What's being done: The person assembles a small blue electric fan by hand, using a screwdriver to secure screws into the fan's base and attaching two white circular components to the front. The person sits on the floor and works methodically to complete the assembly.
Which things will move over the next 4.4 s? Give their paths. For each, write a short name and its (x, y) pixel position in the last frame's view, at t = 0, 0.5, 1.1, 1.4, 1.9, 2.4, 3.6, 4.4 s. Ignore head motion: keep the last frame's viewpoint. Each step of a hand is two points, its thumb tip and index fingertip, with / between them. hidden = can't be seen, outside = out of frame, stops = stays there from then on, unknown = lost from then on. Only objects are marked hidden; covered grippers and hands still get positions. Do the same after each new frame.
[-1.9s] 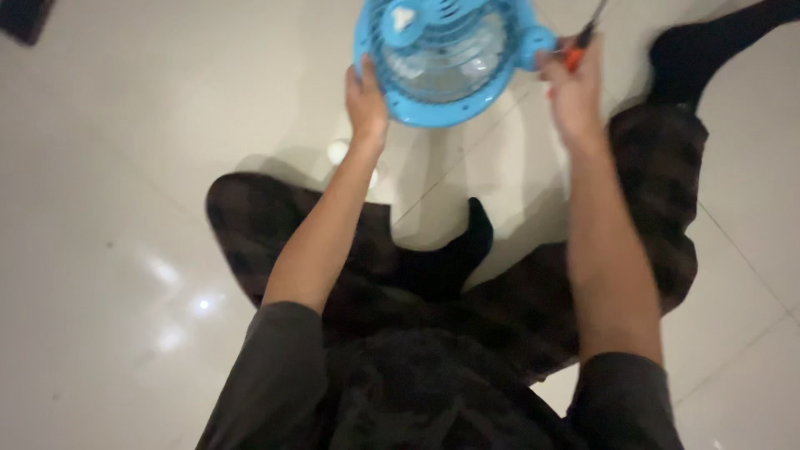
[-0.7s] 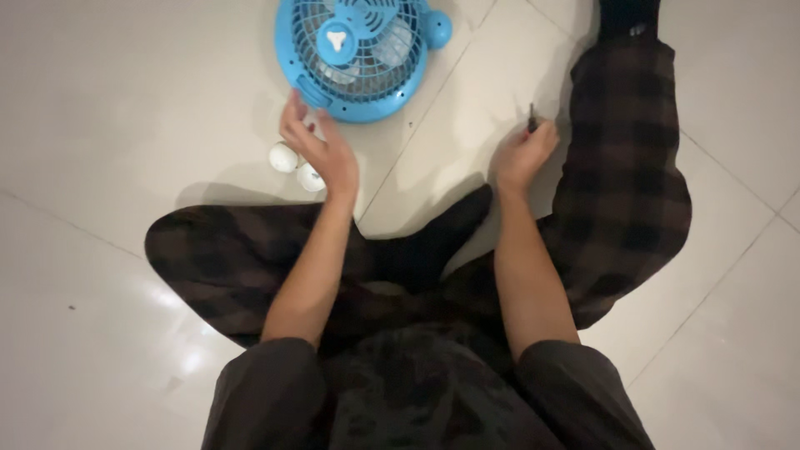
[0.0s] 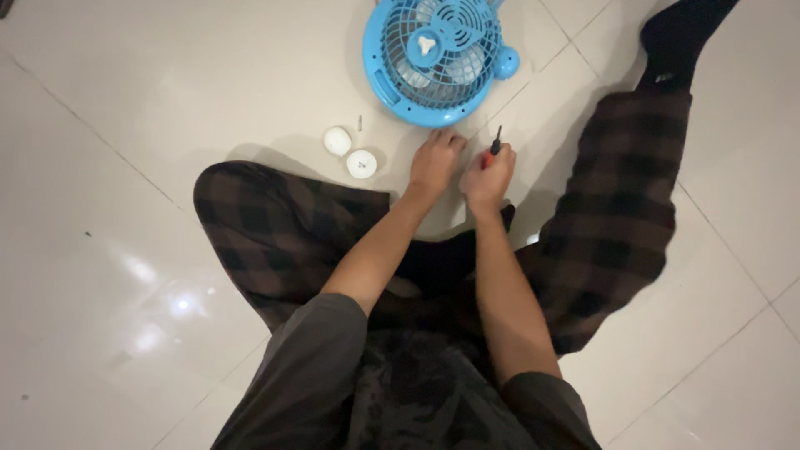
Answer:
small blue electric fan: (434, 54) (434, 54) (462, 49) (455, 57) (447, 65) stops
orange-handled screwdriver: (494, 149) (530, 146) (509, 120) (504, 131) (503, 161) (523, 139) (518, 145) (519, 144)
left hand: (459, 150)/(462, 142) (437, 148)/(438, 142) (422, 125)/(414, 103) (417, 135)/(417, 121) (444, 166)/(442, 162) (453, 157)/(455, 144) (462, 140)/(470, 140) (465, 138)/(475, 137)
right hand: (483, 156)/(491, 150) (505, 142)/(516, 145) (488, 102)/(496, 115) (481, 117)/(492, 126) (495, 171)/(505, 154) (518, 134)/(530, 132) stops

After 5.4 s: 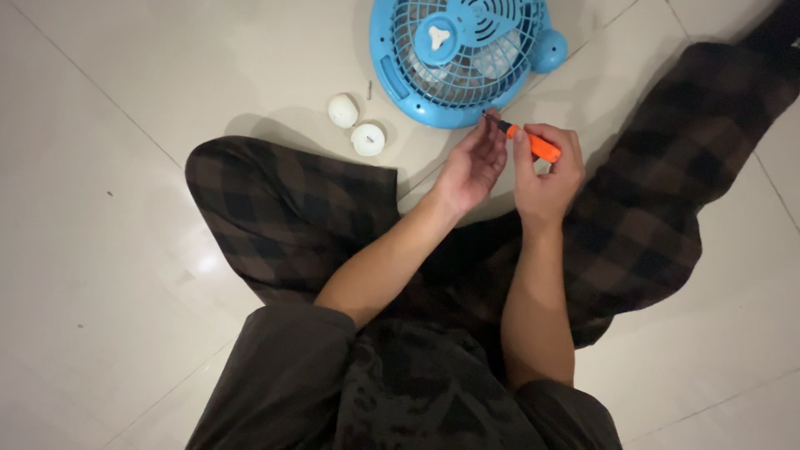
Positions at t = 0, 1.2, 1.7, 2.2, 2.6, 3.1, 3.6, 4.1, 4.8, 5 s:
small blue electric fan: (458, 53) (458, 53) (458, 53) (458, 53) (458, 53) (458, 53) (462, 54) (475, 47) stops
orange-handled screwdriver: (522, 136) (520, 124) (499, 110) (512, 114) (506, 104) (515, 119) (500, 122) (497, 112) (501, 118) (506, 119)
left hand: (479, 120)/(491, 117) (469, 134)/(483, 125) (461, 121)/(475, 115) (478, 139)/(473, 118) (495, 120)/(495, 92) (504, 127)/(507, 98) (461, 127)/(456, 115) (471, 118)/(466, 110) stops
right hand: (521, 131)/(533, 128) (506, 114)/(521, 112) (484, 106)/(507, 85) (506, 109)/(524, 103) (500, 116)/(519, 88) (505, 118)/(529, 111) (492, 125)/(501, 114) (494, 106)/(511, 106) (496, 111)/(521, 120) (495, 123)/(521, 111)

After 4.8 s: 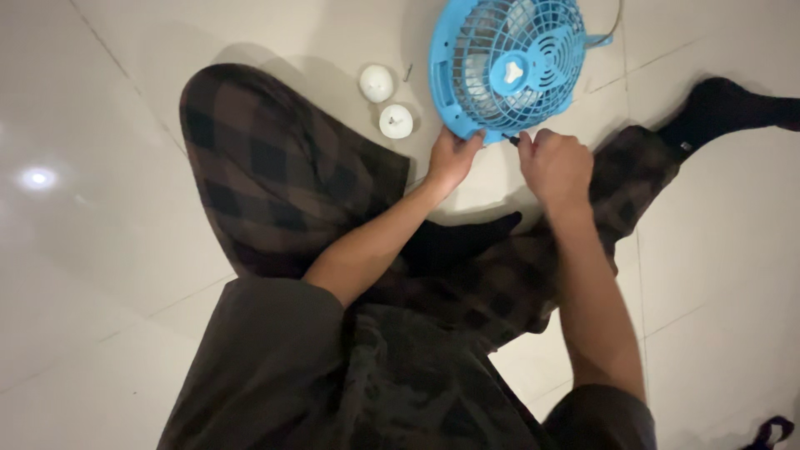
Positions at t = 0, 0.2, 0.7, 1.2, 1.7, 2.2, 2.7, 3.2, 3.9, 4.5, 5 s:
small blue electric fan: (508, 65) (507, 65) (511, 64) (512, 65) (503, 67) (509, 68) (509, 70) (506, 68) (524, 70) stops
orange-handled screwdriver: (521, 144) (527, 146) (529, 145) (530, 146) (527, 145) (529, 147) (527, 147) (536, 158) (561, 173) stops
left hand: (480, 132)/(471, 121) (481, 133)/(474, 122) (483, 134)/(475, 124) (483, 134)/(476, 122) (484, 136)/(471, 124) (485, 140)/(471, 126) (489, 142)/(473, 126) (487, 140)/(472, 123) (494, 165)/(499, 150) (504, 171)/(515, 156) (500, 173)/(504, 166)
right hand: (520, 136)/(537, 151) (517, 146)/(541, 144) (529, 134)/(538, 148) (521, 151)/(540, 148) (524, 144)/(545, 143) (537, 135)/(535, 156) (519, 150)/(536, 150) (543, 145)/(549, 161) (549, 174)/(546, 178) stops

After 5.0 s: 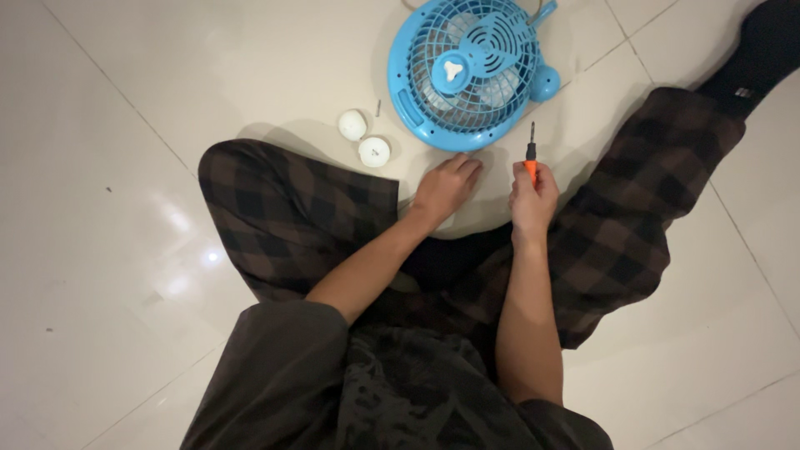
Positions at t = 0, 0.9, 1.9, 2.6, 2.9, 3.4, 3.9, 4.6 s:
orange-handled screwdriver: (531, 162) (524, 162) (519, 162) (511, 168) (511, 169) (511, 169) (510, 170) (494, 177)
left hand: (475, 175)/(477, 167) (470, 186)/(466, 179) (433, 146)/(431, 135) (431, 141)/(432, 130) (428, 140)/(426, 128) (428, 140)/(427, 125) (427, 141)/(429, 123) (416, 133)/(419, 125)
right hand: (518, 165)/(518, 170) (511, 165)/(511, 168) (508, 165)/(507, 171) (501, 171)/(501, 175) (501, 172)/(501, 175) (500, 171)/(501, 173) (500, 171)/(500, 175) (490, 186)/(502, 176)

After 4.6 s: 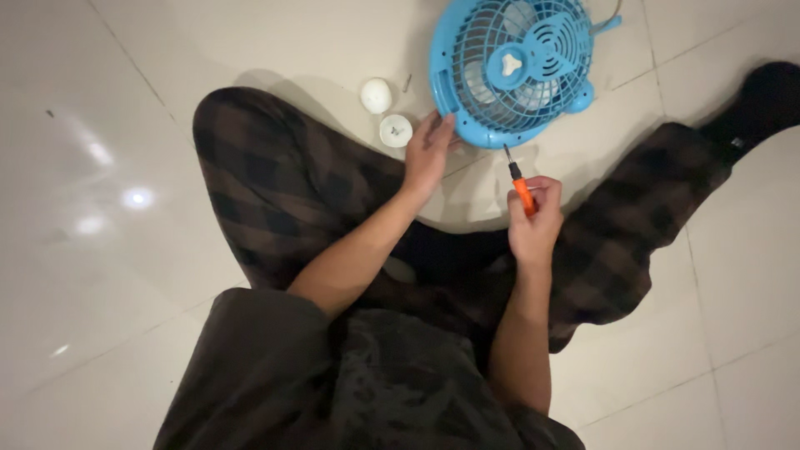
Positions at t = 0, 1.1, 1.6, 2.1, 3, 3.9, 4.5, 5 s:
orange-handled screwdriver: (520, 184) (488, 145) (475, 128) (494, 135) (496, 148) (493, 151) (503, 149) (506, 147)
left hand: (448, 120)/(448, 111) (456, 128)/(450, 118) (458, 128)/(455, 118) (459, 128)/(456, 119) (464, 131)/(455, 121) (473, 138)/(461, 123) (474, 138)/(463, 129) (476, 137)/(465, 136)
right hand: (514, 192)/(529, 185) (489, 154)/(490, 136) (479, 136)/(477, 125) (481, 130)/(503, 144) (484, 141)/(501, 158) (496, 143)/(505, 159) (498, 141)/(507, 155) (499, 149)/(515, 142)

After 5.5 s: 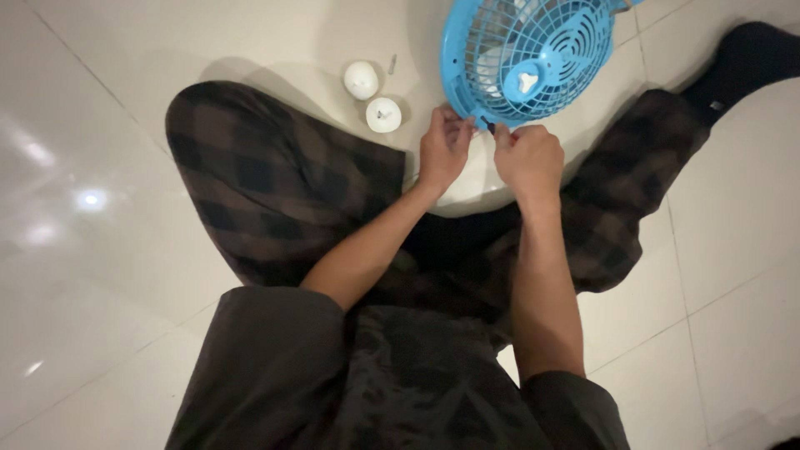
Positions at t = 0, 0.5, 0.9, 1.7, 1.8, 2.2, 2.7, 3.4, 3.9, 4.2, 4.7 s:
small blue electric fan: (528, 56) (531, 54) (527, 54) (556, 67) (557, 71) (577, 81) stops
orange-handled screwdriver: (504, 134) (577, 176) hidden hidden hidden hidden (541, 194) (506, 175) (610, 189) (620, 192) (612, 186)
left hand: (470, 121)/(458, 117) (482, 122)/(469, 120) (478, 109)/(462, 99) (493, 115)/(479, 107) (496, 124)/(481, 117) (413, 132)/(427, 122) (65, 74)/(41, 62) (74, 62)/(71, 64) (556, 148)/(556, 137) (556, 158)/(559, 148) (554, 151)/(558, 140)
right hand: (497, 125)/(508, 147) (580, 163)/(568, 159) (679, 322)/(657, 303) (621, 306)/(602, 302) (626, 313)/(605, 309) (662, 340)/(632, 334) (555, 178)/(534, 190) (504, 162)/(495, 172) (595, 185)/(592, 199) (609, 183)/(604, 189) (601, 180)/(593, 190)

